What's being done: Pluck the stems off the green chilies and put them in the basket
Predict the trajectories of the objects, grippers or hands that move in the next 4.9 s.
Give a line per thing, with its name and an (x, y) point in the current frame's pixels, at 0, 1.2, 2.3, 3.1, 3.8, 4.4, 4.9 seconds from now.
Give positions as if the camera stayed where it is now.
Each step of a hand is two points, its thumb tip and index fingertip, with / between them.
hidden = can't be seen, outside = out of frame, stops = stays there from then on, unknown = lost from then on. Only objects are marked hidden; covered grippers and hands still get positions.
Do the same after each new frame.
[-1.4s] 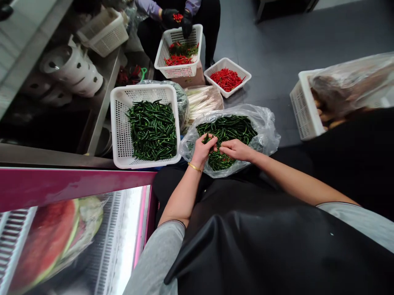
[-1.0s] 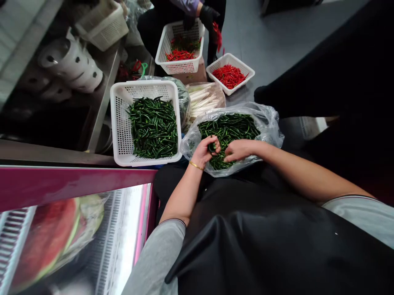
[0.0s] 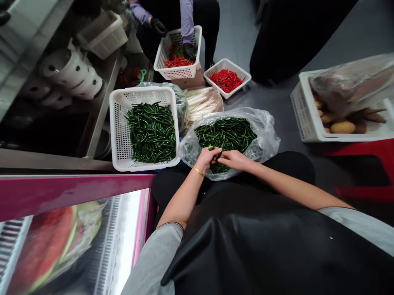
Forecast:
handful of green chilies: (214, 155) (212, 160) (215, 153) (201, 152) (201, 154) (211, 165) (211, 156)
left hand: (224, 149)/(219, 153) (224, 154)/(220, 158) (226, 151)/(223, 152) (203, 140)/(204, 146) (206, 143)/(202, 147) (224, 158)/(219, 159) (218, 148)/(217, 148)
right hand: (219, 157)/(224, 161) (222, 148)/(223, 149) (221, 146)/(227, 149) (218, 146)/(216, 144) (213, 137)/(213, 134) (223, 146)/(224, 145) (223, 152)/(222, 154)

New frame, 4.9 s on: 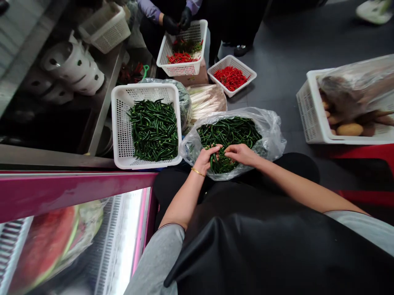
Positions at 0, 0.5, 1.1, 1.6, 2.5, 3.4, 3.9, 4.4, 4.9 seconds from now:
handful of green chilies: hidden hidden (223, 154) (210, 150) (219, 153) (214, 161) (216, 152) (205, 150) (207, 156)
right hand: (225, 152)/(224, 154) (220, 136)/(223, 136) (228, 146)/(230, 146) (230, 156)/(231, 155) (225, 153)/(229, 155) (219, 142)/(221, 139) (221, 143)/(221, 145) (214, 134)/(216, 135) (211, 135)/(210, 134)

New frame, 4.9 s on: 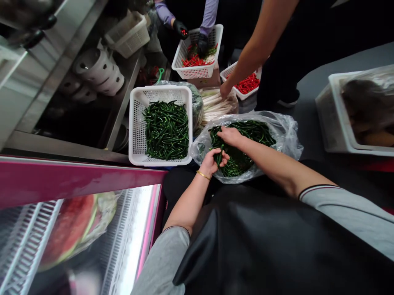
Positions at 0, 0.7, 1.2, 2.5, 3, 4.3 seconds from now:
left hand: (223, 149)/(223, 154) (215, 148)/(215, 150) (230, 153)/(229, 157) (226, 156)/(228, 158) (220, 150)/(216, 154) (229, 150)/(224, 152)
right hand: (222, 137)/(221, 136) (219, 142)/(220, 139) (229, 152)/(232, 160) (224, 150)/(229, 153) (216, 146)/(216, 137) (239, 149)/(238, 150)

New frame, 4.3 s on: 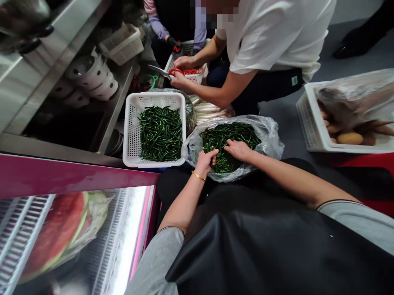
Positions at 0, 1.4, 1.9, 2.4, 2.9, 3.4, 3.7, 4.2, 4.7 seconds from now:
handful of green chilies: (211, 159) (212, 159) (211, 145) (217, 150) (202, 152) (219, 161) (219, 164) (212, 159) (212, 160)
left hand: (220, 150)/(216, 152) (218, 147)/(215, 151) (222, 143)/(219, 140) (227, 157)/(222, 156) (204, 143)/(206, 145) (226, 151)/(223, 153) (226, 155)/(223, 158) (218, 153)/(217, 150) (217, 152)/(216, 153)
right hand: (230, 150)/(230, 150) (229, 144)/(226, 142) (228, 143)/(225, 139) (228, 152)/(228, 153) (237, 142)/(236, 140) (228, 159)/(232, 160) (222, 177)/(225, 178) (238, 150)/(238, 150) (224, 140)/(222, 138)

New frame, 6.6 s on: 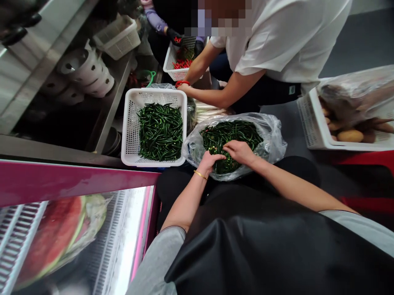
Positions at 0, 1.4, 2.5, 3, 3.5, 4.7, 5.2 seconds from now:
handful of green chilies: (214, 153) (151, 130) hidden hidden hidden hidden hidden
handful of green chilies: hidden hidden (223, 147) (217, 154) (217, 150) (214, 159) (218, 154)
left hand: (226, 157)/(223, 154) (165, 128)/(147, 119) (226, 145)/(227, 145) (221, 148)/(222, 145) (223, 147)/(222, 150) (219, 148)/(218, 157) (224, 150)/(218, 153)
right hand: (224, 148)/(223, 150) (237, 132)/(241, 132) (235, 144)/(239, 149) (222, 156)/(221, 161) (219, 147)/(224, 152) (239, 138)/(242, 138) (225, 161)/(227, 165)

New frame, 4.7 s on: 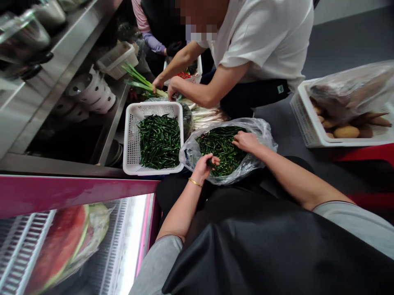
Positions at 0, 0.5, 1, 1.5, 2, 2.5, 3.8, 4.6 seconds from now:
handful of green chilies: (210, 163) (213, 159) (215, 158) (204, 164) (202, 157) (213, 159) (214, 163) (199, 156)
left hand: (213, 153)/(213, 161) (219, 154)/(214, 158) (225, 161)/(221, 160) (211, 156)/(208, 160) (211, 154)/(208, 157) (215, 149)/(214, 154) (223, 164)/(219, 167) (204, 149)/(204, 150)
right hand: (233, 141)/(237, 141) (221, 165)/(224, 168) (222, 154)/(223, 157) (216, 155)/(219, 155) (218, 161)/(223, 165) (218, 159)/(221, 160) (219, 158)/(223, 163) (236, 147)/(233, 149)

